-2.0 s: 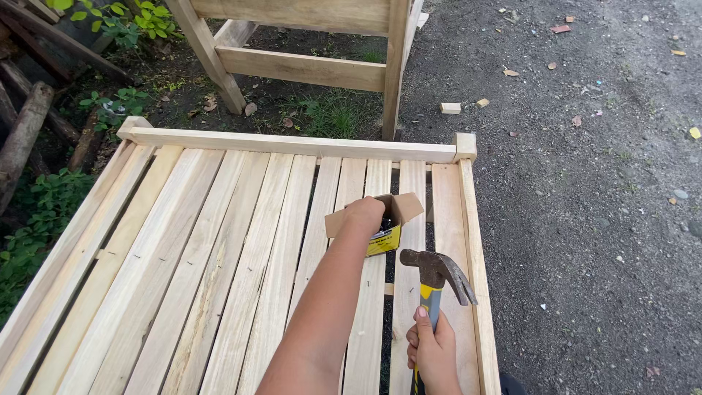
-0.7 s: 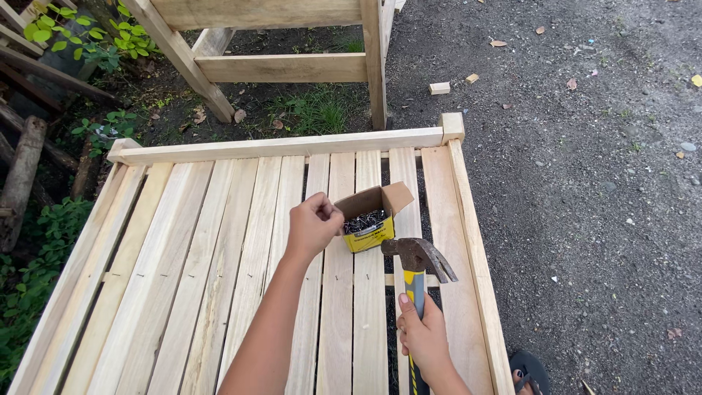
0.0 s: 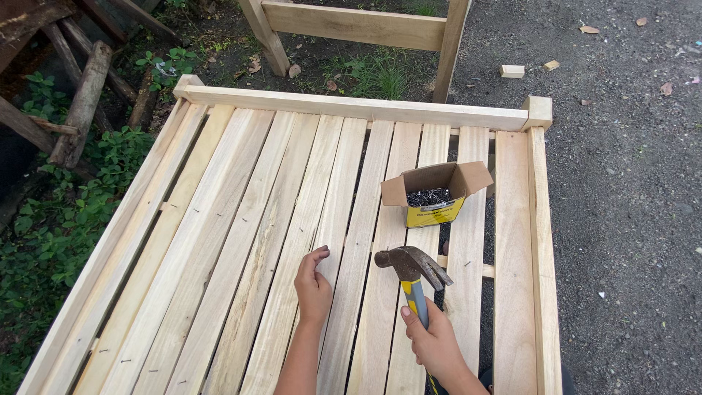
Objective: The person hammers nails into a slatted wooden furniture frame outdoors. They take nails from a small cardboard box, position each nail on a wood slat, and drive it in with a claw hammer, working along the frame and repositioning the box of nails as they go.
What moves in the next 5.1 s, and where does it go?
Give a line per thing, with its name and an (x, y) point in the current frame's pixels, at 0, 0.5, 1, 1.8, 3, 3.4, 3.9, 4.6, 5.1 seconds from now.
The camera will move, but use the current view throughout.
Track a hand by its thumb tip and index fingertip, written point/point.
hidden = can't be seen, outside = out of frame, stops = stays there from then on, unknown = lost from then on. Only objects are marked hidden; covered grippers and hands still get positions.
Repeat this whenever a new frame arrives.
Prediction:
claw hammer with yellow and gray handle: (414, 293) (414, 292) (421, 289) (410, 291) (426, 298) (379, 262) (366, 236) (410, 242) (624, 300)
small metal nail: (325, 251) hidden hidden (316, 260) (333, 236) (336, 236) (318, 241) (305, 233) hidden
left hand: (316, 274)/(326, 251) (324, 284)/(332, 252) (339, 289)/(347, 262) (316, 260)/(314, 253) (331, 235)/(332, 234) (336, 237)/(335, 238) (321, 247)/(314, 236) (306, 237)/(302, 224) (449, 219)/(445, 186)
right hand: (404, 308)/(406, 316) (402, 308)/(407, 317) (407, 305)/(412, 313) (399, 308)/(404, 315) (412, 316)/(421, 322) (373, 276)/(382, 279) (354, 248)/(368, 248) (402, 256)/(407, 267) (582, 311)/(593, 300)

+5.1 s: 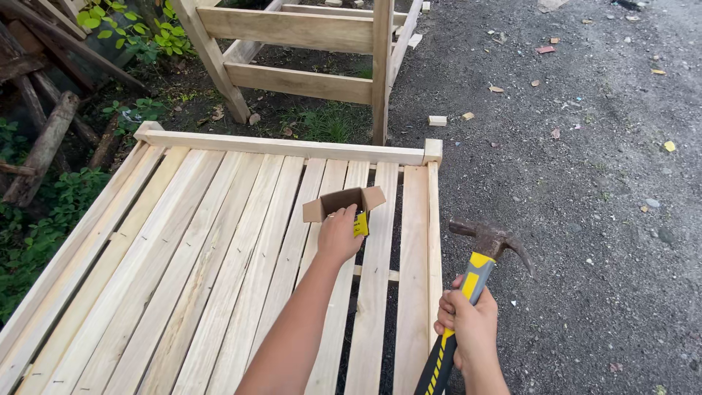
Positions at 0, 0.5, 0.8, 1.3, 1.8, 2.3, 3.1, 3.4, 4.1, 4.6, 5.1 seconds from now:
claw hammer with yellow and gray handle: (473, 282) (477, 242) (445, 227) (413, 182) (399, 187) (399, 209) (363, 226) (381, 227) (384, 221) (387, 223) (402, 216)
yellow cardboard box of nails: (346, 213) (331, 219) (330, 225) (327, 229) (331, 227) (336, 223) (271, 218) (271, 222) (263, 215) stops
small metal nail: hidden hidden hidden hidden hidden hidden hidden hidden (328, 210) (355, 228) (375, 179)
left hand: (361, 234)/(356, 208) (356, 237)/(346, 233) (354, 240)/(349, 236) (349, 244)/(349, 237) (349, 248)/(353, 239) (348, 243)/(351, 239) (273, 213)/(279, 217) (278, 216)/(284, 220) (323, 210)/(320, 213) (354, 233)/(356, 228) (378, 177)/(377, 177)
right hand: (447, 294)/(455, 285) (463, 256)/(465, 249) (437, 245)/(436, 237) (405, 195)/(405, 192) (384, 187)/(388, 186) (383, 215)/(387, 211) (347, 235)/(352, 231) (365, 232)/(370, 230) (366, 219)/(373, 225) (360, 225)/(375, 225) (397, 216)/(391, 229)

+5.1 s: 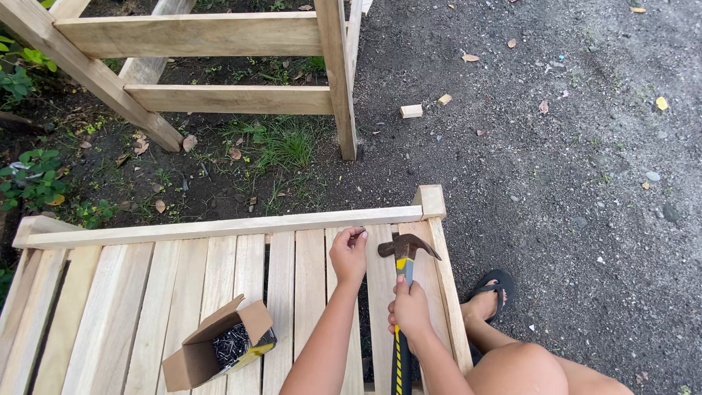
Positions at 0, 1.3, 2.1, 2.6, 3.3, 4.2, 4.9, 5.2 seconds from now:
claw hammer with yellow and gray handle: (404, 275) (440, 247) (422, 246) (425, 245) (422, 244) (427, 253) (435, 253) (438, 253)
small metal nail: (361, 230) (375, 234) (374, 236) (379, 233) hidden (378, 235) stops
left hand: (364, 229)/(363, 227) (376, 234)/(375, 234) (375, 238)/(375, 239) (376, 238)/(376, 238) (377, 259)/(359, 236) (378, 240)/(379, 238) (382, 238)/(376, 231) (377, 234)/(380, 233)
right hand: (399, 278)/(394, 293) (429, 249)/(425, 258) (416, 252)/(426, 254) (419, 252)/(425, 251) (418, 252)/(429, 258) (421, 261)/(432, 258) (429, 261)/(435, 252) (431, 260)/(436, 254)

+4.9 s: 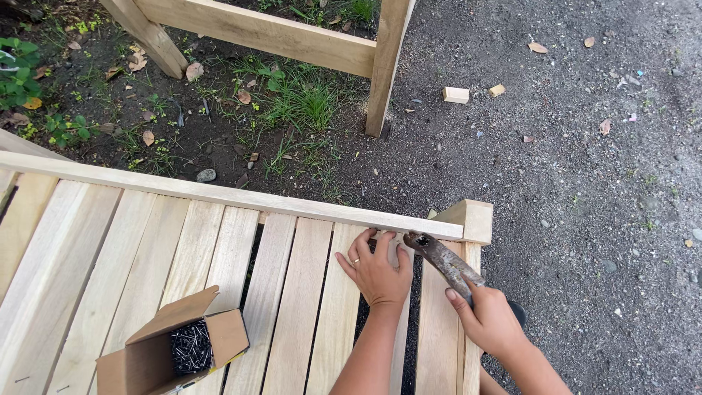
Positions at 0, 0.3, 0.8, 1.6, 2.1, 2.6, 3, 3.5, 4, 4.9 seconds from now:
claw hammer with yellow and gray handle: (457, 283) (461, 284) (458, 289) (449, 291) (437, 282) (449, 283) (446, 280) (457, 283) (447, 276) (327, 330)
left hand: (399, 250)/(394, 239) (395, 244)/(397, 243) (390, 243)/(391, 243) (393, 247)/(394, 241) (390, 249)/(393, 243) (394, 248)/(391, 241) (380, 257)/(372, 242) (377, 256)/(372, 243) (376, 255)/(371, 242) (220, 293)/(221, 285)
right hand: (448, 292)/(457, 281) (453, 293)/(457, 283) (448, 296)/(456, 279) (441, 299)/(452, 297) (431, 290)/(444, 291) (438, 289)/(446, 280) (440, 287)/(446, 276) (445, 289)/(450, 279) (439, 279)/(447, 279) (302, 341)/(312, 343)

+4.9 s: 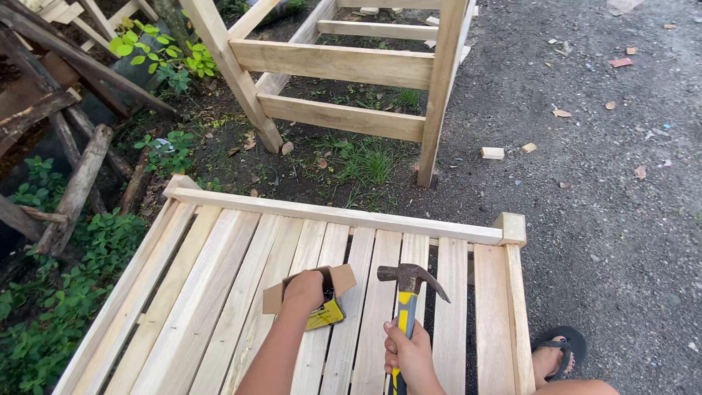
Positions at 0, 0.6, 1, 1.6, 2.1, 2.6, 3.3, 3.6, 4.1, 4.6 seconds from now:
claw hammer with yellow and gray handle: (405, 315) (423, 319) (429, 318) (432, 321) (481, 255) (462, 262) (457, 270) (461, 267) (452, 268) (448, 264)
small metal nail: hidden hidden (380, 335) (390, 293) (408, 246) (412, 251) (411, 254) (414, 254) (413, 255) hidden
left hand: (319, 293)/(319, 289) (317, 293)/(319, 293) (381, 338)/(376, 335) (390, 297)/(389, 298) (414, 242)/(410, 242) (414, 252)/(410, 252) (411, 255)/(409, 256) (413, 255)/(410, 257) (413, 257)/(413, 257) (400, 278)/(392, 269)
right hand: (386, 321)/(393, 326) (401, 328)/(410, 330) (407, 320)/(413, 328) (410, 328)/(419, 330) (460, 257)/(467, 249) (448, 267)/(457, 262) (446, 274)/(460, 283) (453, 272)/(461, 279) (448, 269)/(459, 280) (443, 265)/(457, 275)

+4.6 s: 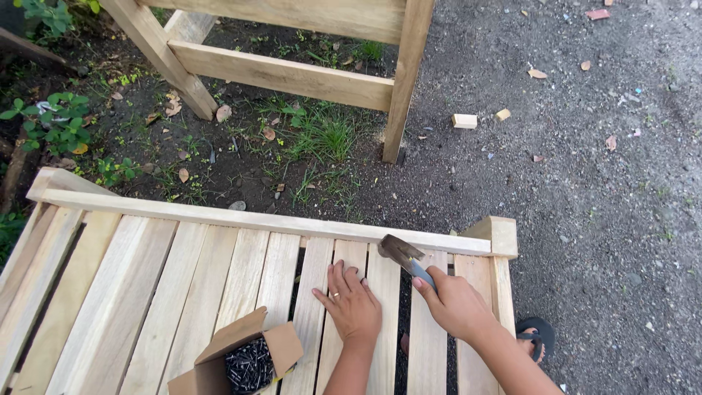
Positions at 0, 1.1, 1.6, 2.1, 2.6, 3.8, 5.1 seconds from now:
claw hammer with yellow and gray handle: (421, 274) (389, 280) (392, 336) (406, 345) (401, 345) (399, 346) (420, 284)
small metal nail: hidden hidden hidden hidden (252, 331) (338, 269) (342, 248)
left hand: (364, 282)/(354, 271) (248, 309)/(255, 304) (271, 320)/(280, 315) (255, 339)/(257, 331) (253, 339)/(250, 340) (342, 263)/(339, 259) (344, 252)/(342, 248)
right hand: (416, 277)/(431, 286) (386, 282)/(383, 304) (372, 340)/(373, 348) (381, 348)/(389, 352) (377, 350)/(386, 355) (372, 353)/(381, 356) (395, 298)/(406, 302)

